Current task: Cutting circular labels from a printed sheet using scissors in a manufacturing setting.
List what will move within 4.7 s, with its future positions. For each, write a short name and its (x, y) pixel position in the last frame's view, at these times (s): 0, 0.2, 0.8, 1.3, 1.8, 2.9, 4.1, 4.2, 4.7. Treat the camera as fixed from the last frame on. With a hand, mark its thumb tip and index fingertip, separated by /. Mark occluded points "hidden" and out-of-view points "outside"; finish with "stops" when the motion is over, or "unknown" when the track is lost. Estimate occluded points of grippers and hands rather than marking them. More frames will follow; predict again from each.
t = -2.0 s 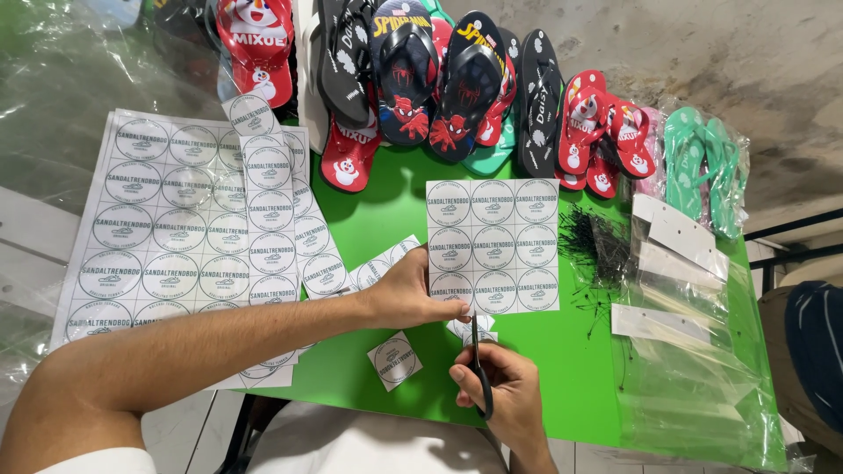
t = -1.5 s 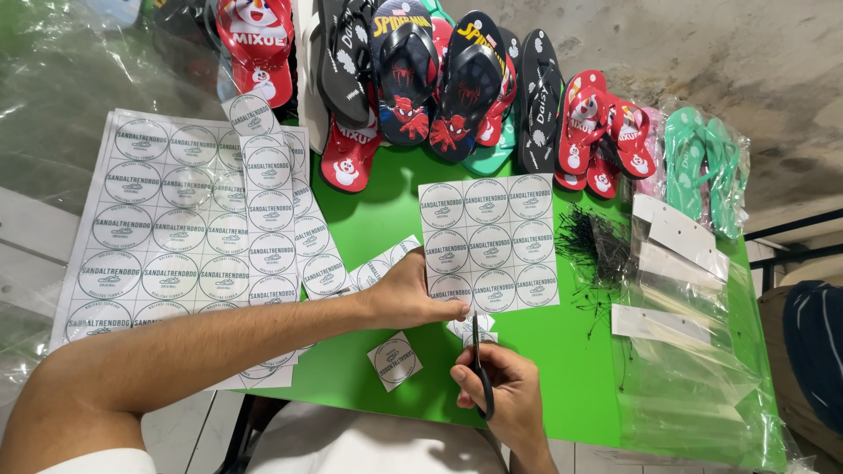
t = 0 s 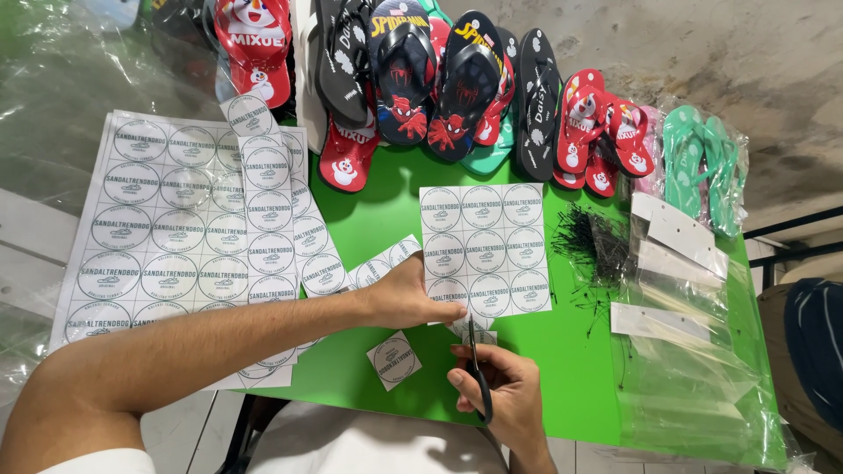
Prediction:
left hand: (461, 311)/(461, 308) (460, 312)/(460, 307) (463, 314)/(464, 308) (464, 314)/(466, 304) (463, 313)/(463, 308) (463, 317)/(465, 309) (463, 321)/(471, 308) (464, 321)/(472, 305) (462, 312)/(472, 294)
right hand: (452, 374)/(455, 353) (451, 375)/(460, 346) (450, 378)/(463, 339) (453, 381)/(474, 327) (452, 379)/(463, 336) (451, 377)/(458, 344) stops

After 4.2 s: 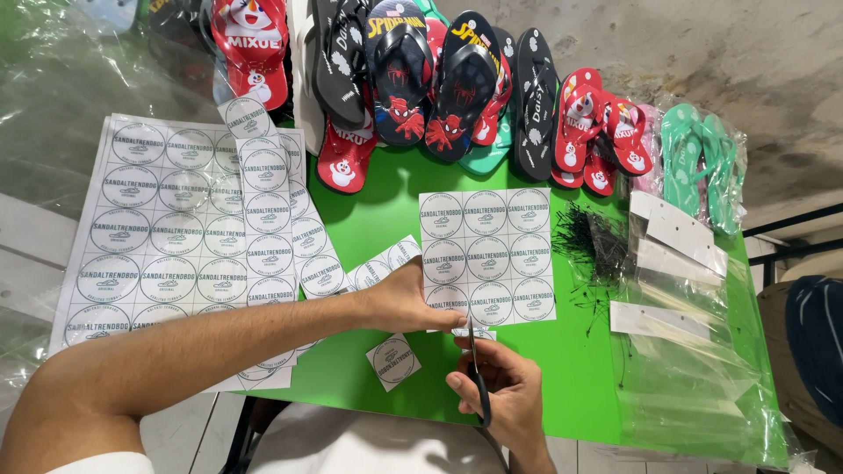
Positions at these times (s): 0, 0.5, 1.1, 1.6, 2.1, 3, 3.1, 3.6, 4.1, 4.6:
right hand: (449, 377)/(457, 343) (449, 380)/(457, 343) (449, 379)/(457, 342) (451, 377)/(457, 344) (450, 378)/(455, 348) (451, 377)/(454, 353) (448, 378)/(454, 354) (449, 378)/(454, 357) (449, 380)/(455, 361) (449, 377)/(456, 364)

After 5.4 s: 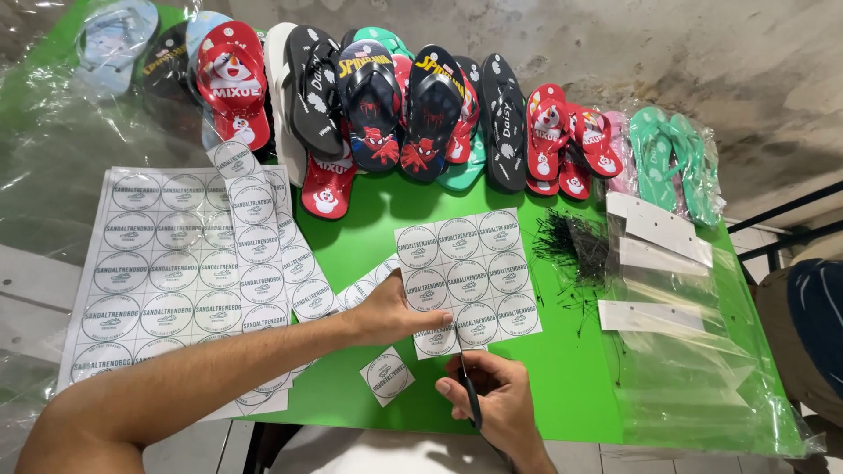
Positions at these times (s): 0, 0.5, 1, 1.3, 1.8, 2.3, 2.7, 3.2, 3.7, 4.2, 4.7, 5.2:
small sheet of nine circular labels: (468, 282) (467, 285) (468, 286) (470, 288) (472, 291) (472, 290) (472, 293) (473, 292) (472, 297) (474, 298) stops
left hand: (452, 317)/(457, 298) (452, 321)/(460, 292) (455, 324)/(462, 291) (457, 327)/(464, 297) (455, 330)/(462, 294) (454, 330)/(463, 287) (456, 331)/(465, 289) (453, 329)/(462, 293) (455, 334)/(464, 296) (453, 335)/(463, 299) stops
right hand: (438, 384)/(447, 371) (437, 385)/(445, 372) (439, 386)/(447, 374) (439, 387)/(446, 371) (437, 388)/(447, 374) (439, 385)/(450, 367) (440, 389)/(462, 358) (440, 388)/(452, 369) stops

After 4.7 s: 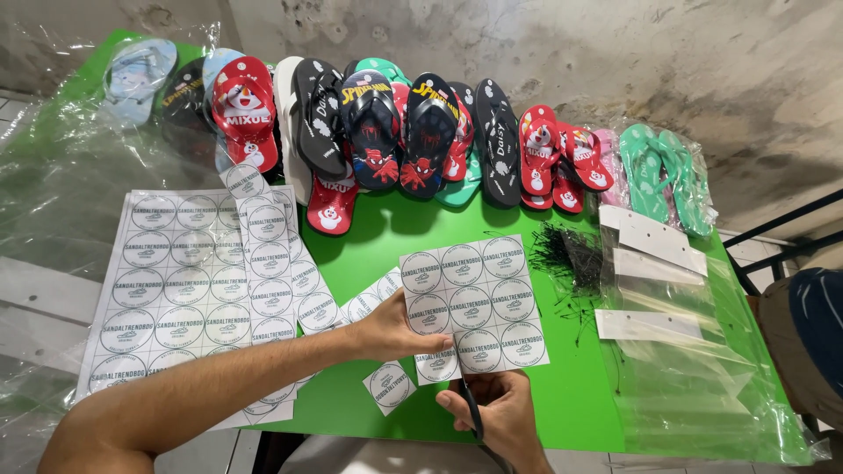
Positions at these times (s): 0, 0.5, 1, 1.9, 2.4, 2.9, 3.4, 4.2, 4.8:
small sheet of nine circular labels: (472, 308) (473, 309) (473, 308) (460, 289) (473, 281) (457, 303) (452, 264) (454, 268) (456, 270)
black-handled scissors: (468, 390) (467, 389) (467, 388) (487, 376) (517, 370) (509, 372) (515, 372) (482, 371) (483, 371)
left hand: (453, 344)/(463, 303) (455, 345)/(464, 306) (454, 346)/(464, 304) (451, 315)/(445, 309) (454, 327)/(457, 314) (432, 321)/(455, 301) (442, 295)/(447, 275) (446, 296)/(455, 283) (446, 300)/(456, 286)
right hand: (440, 394)/(451, 380) (441, 393)/(453, 381) (439, 392)/(452, 385) (457, 376)/(475, 350) (491, 366)/(519, 349) (483, 375)/(502, 344) (487, 371)/(501, 348) (455, 377)/(460, 358) (456, 376)/(461, 359)

